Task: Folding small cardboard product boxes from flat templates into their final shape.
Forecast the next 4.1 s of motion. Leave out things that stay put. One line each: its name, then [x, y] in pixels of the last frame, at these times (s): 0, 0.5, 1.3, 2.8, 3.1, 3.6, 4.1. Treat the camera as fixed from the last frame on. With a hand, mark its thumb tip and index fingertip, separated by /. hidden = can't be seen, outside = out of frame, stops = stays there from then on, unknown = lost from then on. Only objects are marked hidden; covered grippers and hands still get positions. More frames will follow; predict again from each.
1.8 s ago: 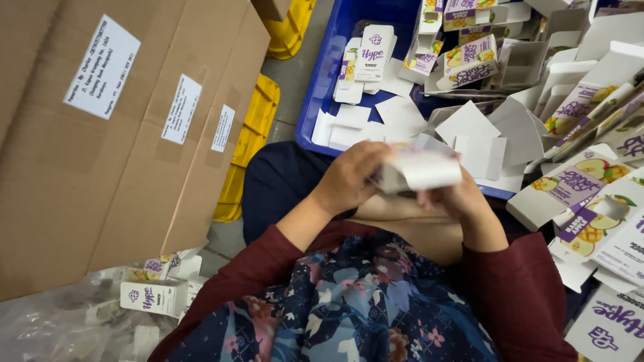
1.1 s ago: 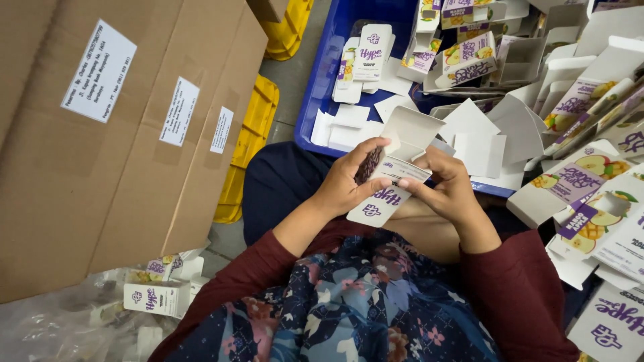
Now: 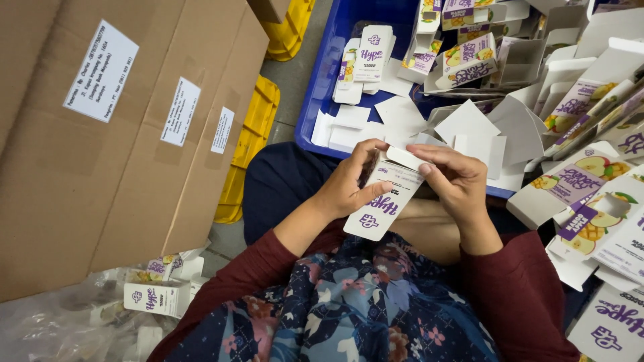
Hype mango apple carton: [386, 191] [382, 193] [376, 197] [373, 183] [372, 180] [376, 176] [357, 152]
left hand: [392, 187]/[387, 146] [390, 190]/[387, 138] [387, 189]/[397, 146] [388, 205]/[376, 124] [391, 203]/[371, 121] [392, 200]/[377, 127] [341, 153]/[336, 128]
right hand: [419, 167]/[415, 154] [416, 166]/[414, 154] [409, 174]/[411, 162] [386, 192]/[380, 167] [382, 199]/[374, 166] [378, 234]/[381, 154] [392, 181]/[388, 179]

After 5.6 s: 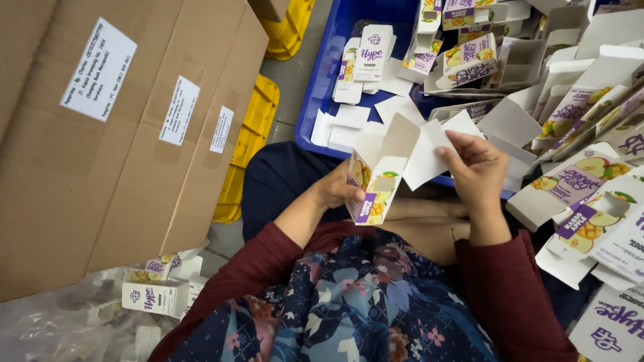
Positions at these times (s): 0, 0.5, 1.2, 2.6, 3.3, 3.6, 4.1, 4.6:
Hype mango apple carton: [378, 176] [378, 178] [354, 166] [370, 173] [371, 179] [370, 184] [378, 199] [379, 200]
white cardboard insert: [441, 147] [443, 144] [388, 159] [399, 168] [399, 181] [397, 189] [396, 198] hidden
left hand: [364, 201]/[379, 168] [362, 202]/[380, 168] [328, 184]/[372, 143] [375, 204]/[374, 149] [363, 207]/[375, 159] [363, 214]/[380, 164] [368, 228]/[391, 180] [369, 228]/[394, 182]
right hand: [440, 149]/[451, 132] [410, 160]/[427, 124] [387, 173]/[385, 168] [396, 184]/[391, 169] [411, 188]/[401, 172] [419, 195]/[404, 180] [400, 204]/[390, 200] [394, 210]/[388, 211]

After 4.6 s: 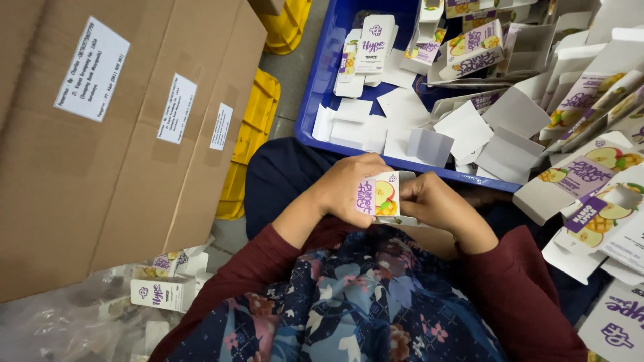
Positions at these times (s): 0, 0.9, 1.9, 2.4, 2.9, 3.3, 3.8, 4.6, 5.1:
Hype mango apple carton: [578, 176] [578, 176] [578, 176] [578, 176] [578, 176] [579, 188] [611, 139] [392, 133] [420, 150]
flat Hype carton template: [611, 217] [611, 217] [611, 217] [611, 217] [611, 217] [599, 235] [602, 218] [547, 201] [547, 201]
left hand: [370, 224]/[395, 177] [374, 215]/[392, 168] [368, 141]/[355, 126] [371, 144]/[356, 132] [370, 144]/[355, 134] [369, 144]/[351, 132] [366, 141]/[352, 131] [383, 147]/[369, 130] [405, 171]/[393, 128]
right hand: [396, 205]/[390, 206] [400, 196]/[394, 186] unknown

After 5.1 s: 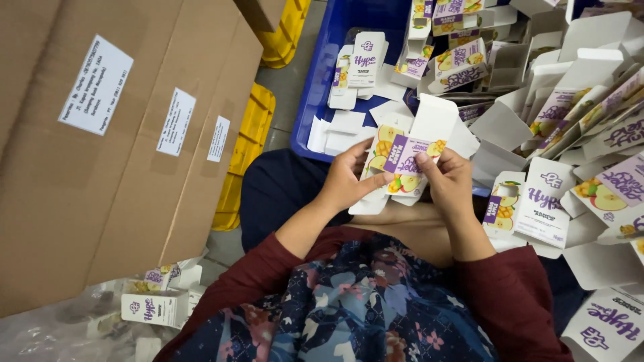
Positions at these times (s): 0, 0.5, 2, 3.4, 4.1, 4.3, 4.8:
Hype mango apple carton: [404, 158] [417, 158] [386, 188] [381, 193] [378, 198] [378, 201] [383, 206]
left hand: [393, 179]/[381, 138] [411, 201]/[383, 126] [383, 181]/[382, 143] [384, 199]/[392, 145] [385, 201]/[397, 155] [383, 201]/[394, 158] [389, 200]/[393, 168]
right hand: [418, 154]/[418, 161] [414, 167]/[409, 170] [407, 184]/[411, 151] [414, 173]/[414, 157] [404, 182]/[407, 163] [402, 181]/[404, 167] [398, 184]/[401, 165]

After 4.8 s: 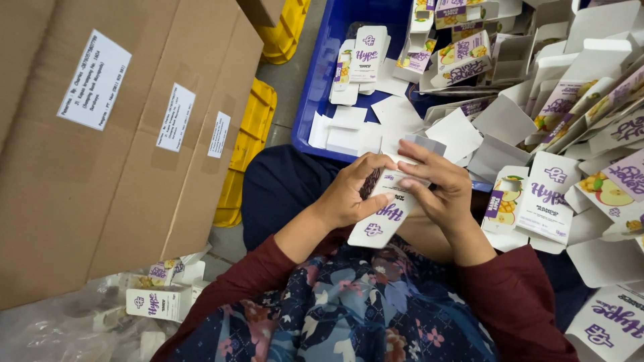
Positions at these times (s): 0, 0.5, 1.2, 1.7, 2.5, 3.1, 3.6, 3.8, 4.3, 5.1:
Hype mango apple carton: [384, 203] [361, 173] [365, 143] [345, 137] [375, 171] [358, 167] [366, 164] [373, 168] [370, 158] [361, 158]
white cardboard insert: [455, 134] [455, 134] [452, 135] [426, 141] [408, 159] [392, 160] [416, 148] [425, 143] [448, 132] [414, 160]
left hand: [390, 198]/[394, 165] [353, 149]/[354, 138] [366, 175]/[354, 153] [347, 167]/[346, 146] [357, 200]/[377, 177] [343, 196]/[365, 167] [354, 197]/[368, 170] [360, 205]/[373, 176] [356, 178]/[351, 142] [344, 145]/[338, 123]
right hand: [399, 181]/[402, 162] [391, 188]/[387, 149] [432, 151]/[453, 128] [438, 148]/[448, 137] [393, 164]/[402, 151] [382, 185]/[393, 155] [370, 183]/[383, 159] [381, 181]/[394, 159] [442, 155]/[464, 125] [420, 164]/[425, 146]

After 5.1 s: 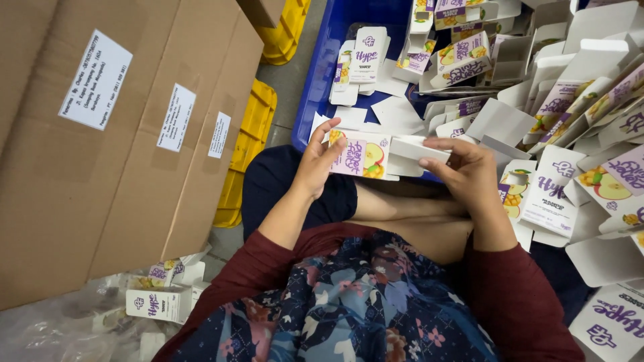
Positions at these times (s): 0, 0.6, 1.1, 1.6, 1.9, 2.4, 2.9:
Hype mango apple carton: [362, 155] [370, 149] [378, 160] [382, 162] [383, 162] [377, 163] [377, 163]
left hand: [345, 141]/[340, 120] [353, 145]/[346, 120] [359, 152]/[356, 129] [359, 150]/[359, 130] [360, 151]/[361, 133] [355, 151]/[358, 132] [352, 153]/[353, 133]
right hand: [421, 160]/[427, 142] [429, 158]/[418, 158] [409, 172]/[406, 169] [412, 183]/[403, 171] [410, 184]/[405, 174] [392, 181]/[391, 177] [398, 183]/[396, 175]

